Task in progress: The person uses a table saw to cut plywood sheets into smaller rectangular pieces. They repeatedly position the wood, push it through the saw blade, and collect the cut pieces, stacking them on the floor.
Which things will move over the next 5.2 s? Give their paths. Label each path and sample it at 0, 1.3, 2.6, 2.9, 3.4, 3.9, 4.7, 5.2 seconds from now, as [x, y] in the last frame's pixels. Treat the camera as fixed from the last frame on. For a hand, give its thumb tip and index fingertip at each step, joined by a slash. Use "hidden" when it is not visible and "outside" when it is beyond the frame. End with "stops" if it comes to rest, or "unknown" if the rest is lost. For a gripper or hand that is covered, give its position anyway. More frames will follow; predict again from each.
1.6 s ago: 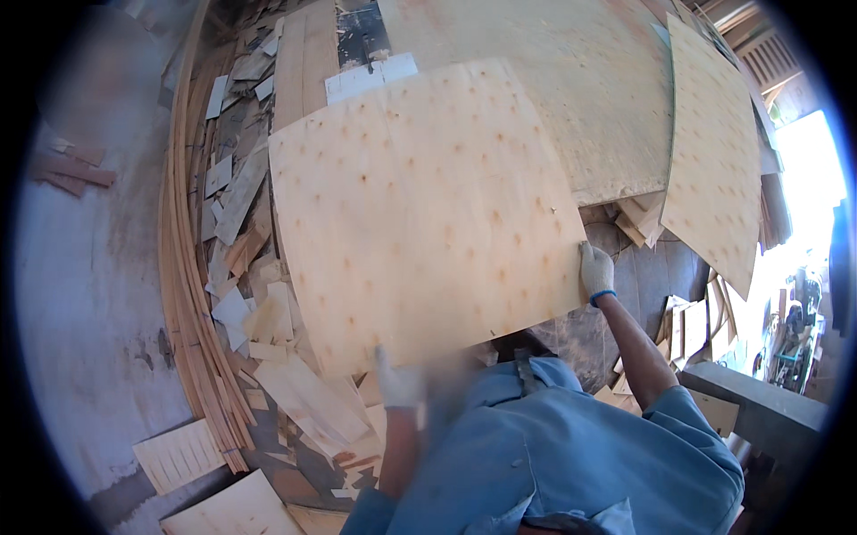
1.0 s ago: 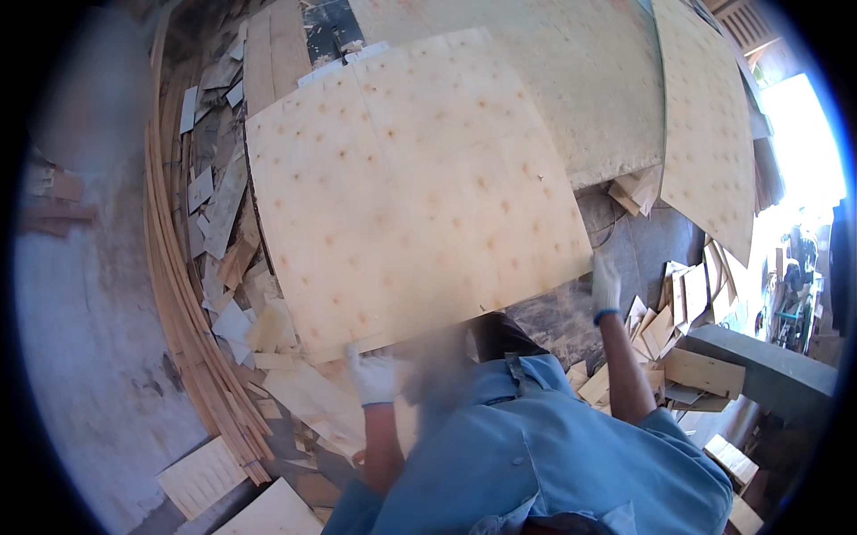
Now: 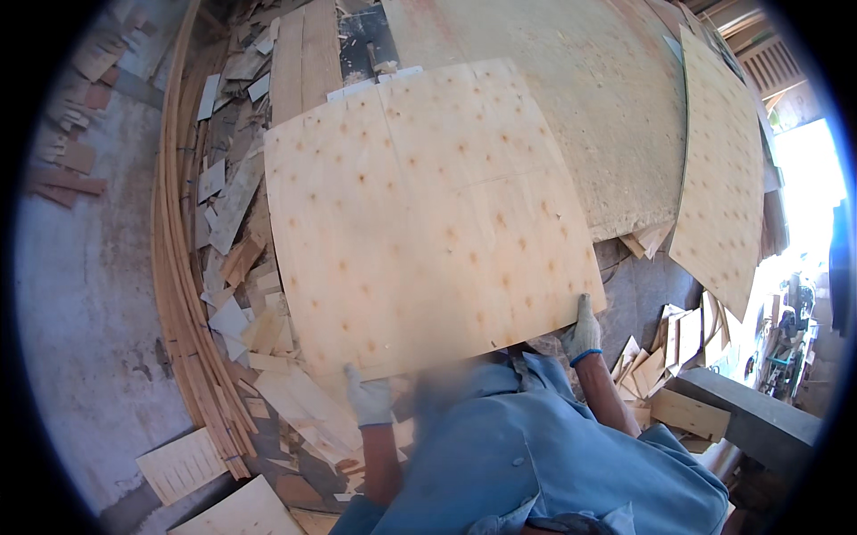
knotty plywood sheet: [428, 214] [425, 201] [424, 189] [423, 180] [420, 173] [419, 159] [411, 144] [405, 129]
left hand: [347, 366]/[355, 349] [335, 351]/[347, 336] [339, 338]/[352, 318] [339, 323]/[350, 309] [338, 309]/[339, 301] [333, 291]/[335, 282] [329, 266]/[333, 259] [324, 247]/[329, 242]
right hand: [586, 295]/[574, 291] [583, 285]/[570, 282] [540, 287]/[524, 286] [530, 279]/[518, 276] [525, 273]/[518, 267] [520, 255]/[513, 249] [512, 237]/[511, 231] [505, 219]/[502, 211]

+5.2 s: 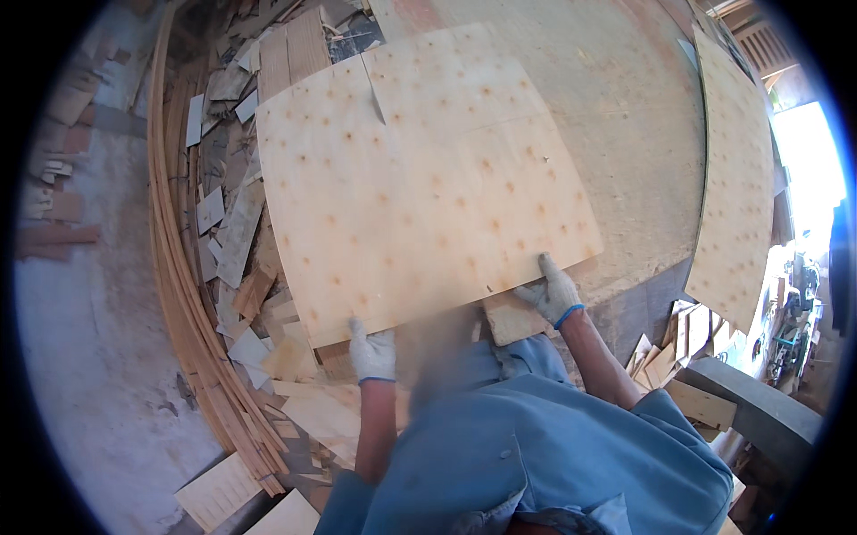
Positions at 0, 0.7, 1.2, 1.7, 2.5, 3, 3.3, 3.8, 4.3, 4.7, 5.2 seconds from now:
knotty plywood sheet: [423, 181] [418, 164] [415, 158] [409, 150] [407, 129] [400, 112] [396, 102] [387, 88] [382, 86] [380, 79] [373, 61]
left hand: [355, 319]/[357, 307] [347, 301]/[351, 291] [345, 295]/[349, 286] [343, 286]/[345, 277] [332, 256]/[335, 250] [325, 231]/[329, 226] [320, 215]/[324, 212] [316, 189]/[317, 190] [316, 174]/[314, 173] [312, 157]/[314, 154] [307, 147]/[311, 145]
right hand: [533, 272]/[528, 260] [538, 246]/[529, 241] [532, 249]/[525, 241] [534, 228]/[524, 225] [526, 193]/[513, 195] [515, 167]/[503, 170] [512, 150]/[500, 153] [499, 124]/[489, 126] [489, 113]/[480, 114] [482, 113]/[480, 110] [476, 81]/[467, 86]

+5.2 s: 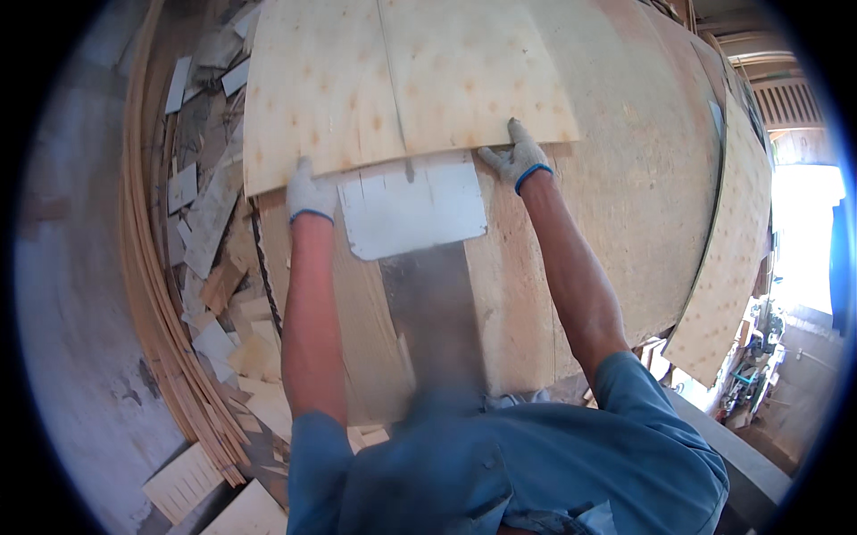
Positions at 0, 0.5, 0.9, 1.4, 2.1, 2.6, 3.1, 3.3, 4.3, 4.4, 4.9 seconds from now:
knotty plywood sheet: [399, 70] [307, 81] [293, 174] [300, 291] [316, 338] [342, 331] [343, 355] [390, 345] [537, 242] [536, 239] [539, 226]
narrow plywood panel: hidden [490, 42] [587, 153] [609, 237] [609, 237] [611, 213] [607, 113] stops
left hand: [303, 160]/[306, 154] [288, 171]/[289, 164] [285, 303]/[284, 289] [300, 428]/[306, 412] [309, 457]/[304, 450] [271, 440]/[275, 436] [262, 434]/[271, 427] [278, 419]/[279, 408] [481, 339]/[495, 342] [478, 336]/[495, 337] [483, 319]/[499, 323]
right hand: [514, 121]/[501, 121] [545, 103]/[536, 103] [656, 239]/[643, 236] [564, 329]/[561, 341] [442, 337]/[443, 327] [565, 270]/[573, 246] [459, 301]/[460, 295] [546, 278]/[544, 283] [665, 227]/[661, 238] [666, 223]/[661, 235] [668, 213]/[664, 229]

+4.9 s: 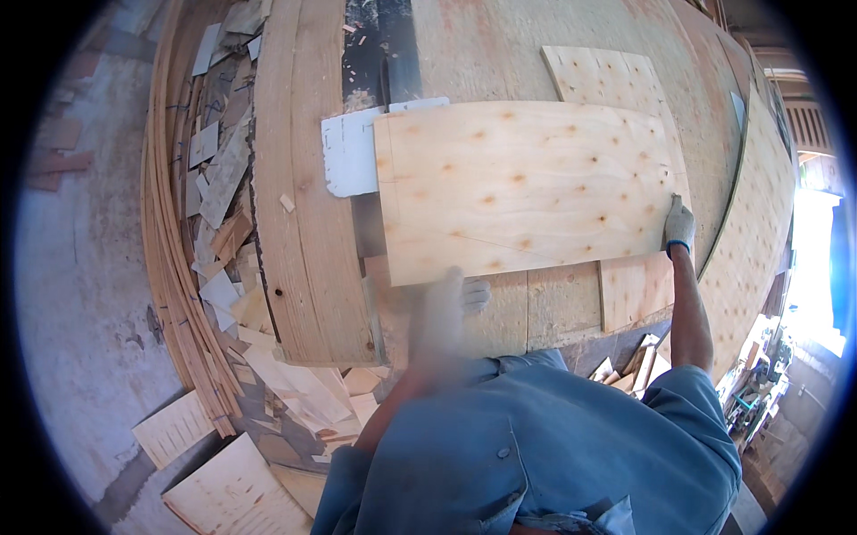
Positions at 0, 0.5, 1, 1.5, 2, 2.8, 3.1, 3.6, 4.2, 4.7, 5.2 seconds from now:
knotty plywood sheet: [529, 187] [527, 184] [528, 173] [526, 166] [526, 159] [523, 146] [521, 136] [518, 122] [516, 110] [511, 84] [527, 56]
left hand: [455, 273]/[473, 280] [455, 268]/[476, 279] [451, 256]/[471, 265] [447, 246]/[468, 260] [452, 243]/[472, 256] [449, 219]/[464, 236] [446, 205]/[465, 221] [442, 185]/[465, 202] [439, 167]/[462, 180] [434, 126]/[455, 138] [444, 94]/[462, 105]
right hand: [676, 194]/[672, 213] [676, 192]/[672, 208] [676, 186]/[673, 202] [675, 181]/[671, 199] [682, 173]/[678, 190] [676, 162]/[673, 179] [675, 152]/[674, 168] [672, 139]/[674, 153] [670, 125]/[673, 140] [662, 97]/[666, 112] [668, 93]/[670, 112]

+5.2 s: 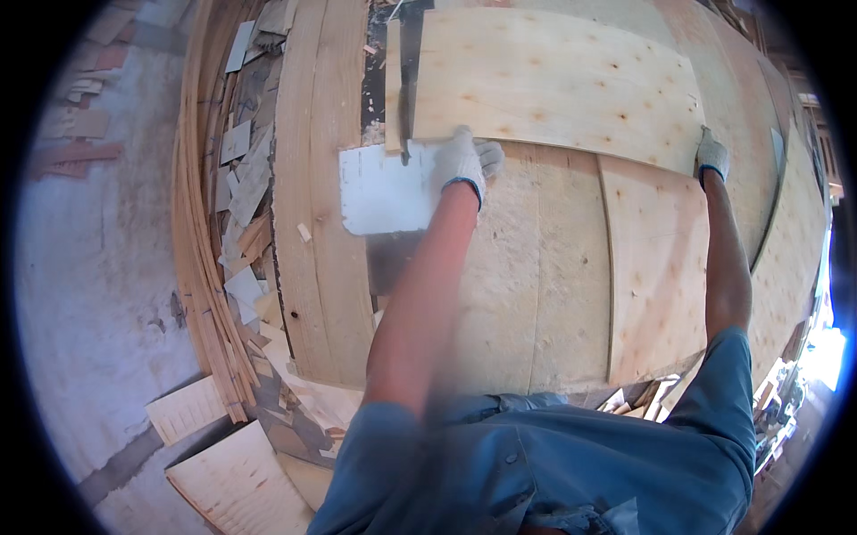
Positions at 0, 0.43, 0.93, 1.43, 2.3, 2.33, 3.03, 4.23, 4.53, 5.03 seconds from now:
knotty plywood sheet: [560, 83] [592, 209] [495, 317] [409, 314] [412, 311] [412, 312] [411, 324] [500, 299] [500, 286] [501, 276]
left hand: [467, 127]/[486, 139] [543, 328]/[544, 322] [440, 383]/[449, 381] [355, 383]/[363, 382] [355, 373]/[365, 366] [355, 375]/[365, 367] [341, 363]/[351, 353] [470, 382]/[484, 375] [477, 380]/[485, 367] [460, 357]/[473, 354]
right hand: [708, 129]/[708, 148] [658, 339]/[648, 345] [578, 428]/[582, 426] [488, 410]/[486, 410] [495, 398]/[491, 399] [495, 397]/[491, 398] [489, 400]/[491, 400] [618, 347]/[616, 348] [616, 339]/[615, 338] [614, 332]/[612, 337]

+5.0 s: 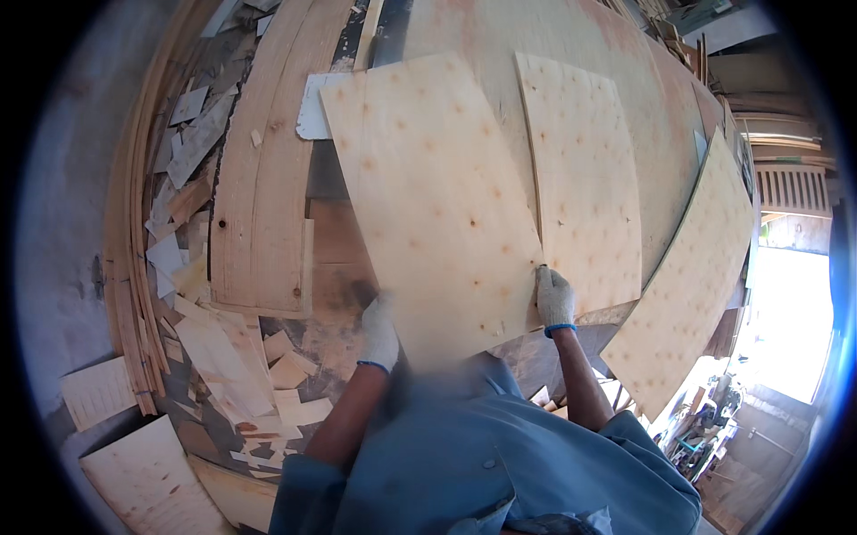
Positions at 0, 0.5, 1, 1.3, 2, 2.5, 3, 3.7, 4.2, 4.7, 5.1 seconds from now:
knotty plywood sheet: [431, 207] [431, 206] [427, 208] [426, 199] [422, 179] [425, 170] [415, 190] [425, 158] [423, 141] [427, 137] [426, 134]
left hand: [385, 291]/[398, 292] [380, 289]/[392, 287] [369, 293]/[384, 292] [371, 283]/[383, 280] [377, 267]/[384, 262] [377, 252]/[379, 248] [366, 282]/[373, 285] [358, 228]/[371, 227] [366, 212]/[377, 216] [382, 205]/[384, 212] [370, 199]/[382, 207]
right hand: [543, 269]/[541, 281] [539, 274]/[536, 287] [534, 281]/[531, 295] [532, 270]/[533, 285] [533, 245]/[530, 261] [532, 228]/[527, 243] [525, 261]/[521, 278] [527, 220]/[521, 227] [522, 206]/[522, 207] [525, 200]/[524, 200] [527, 195]/[525, 194]

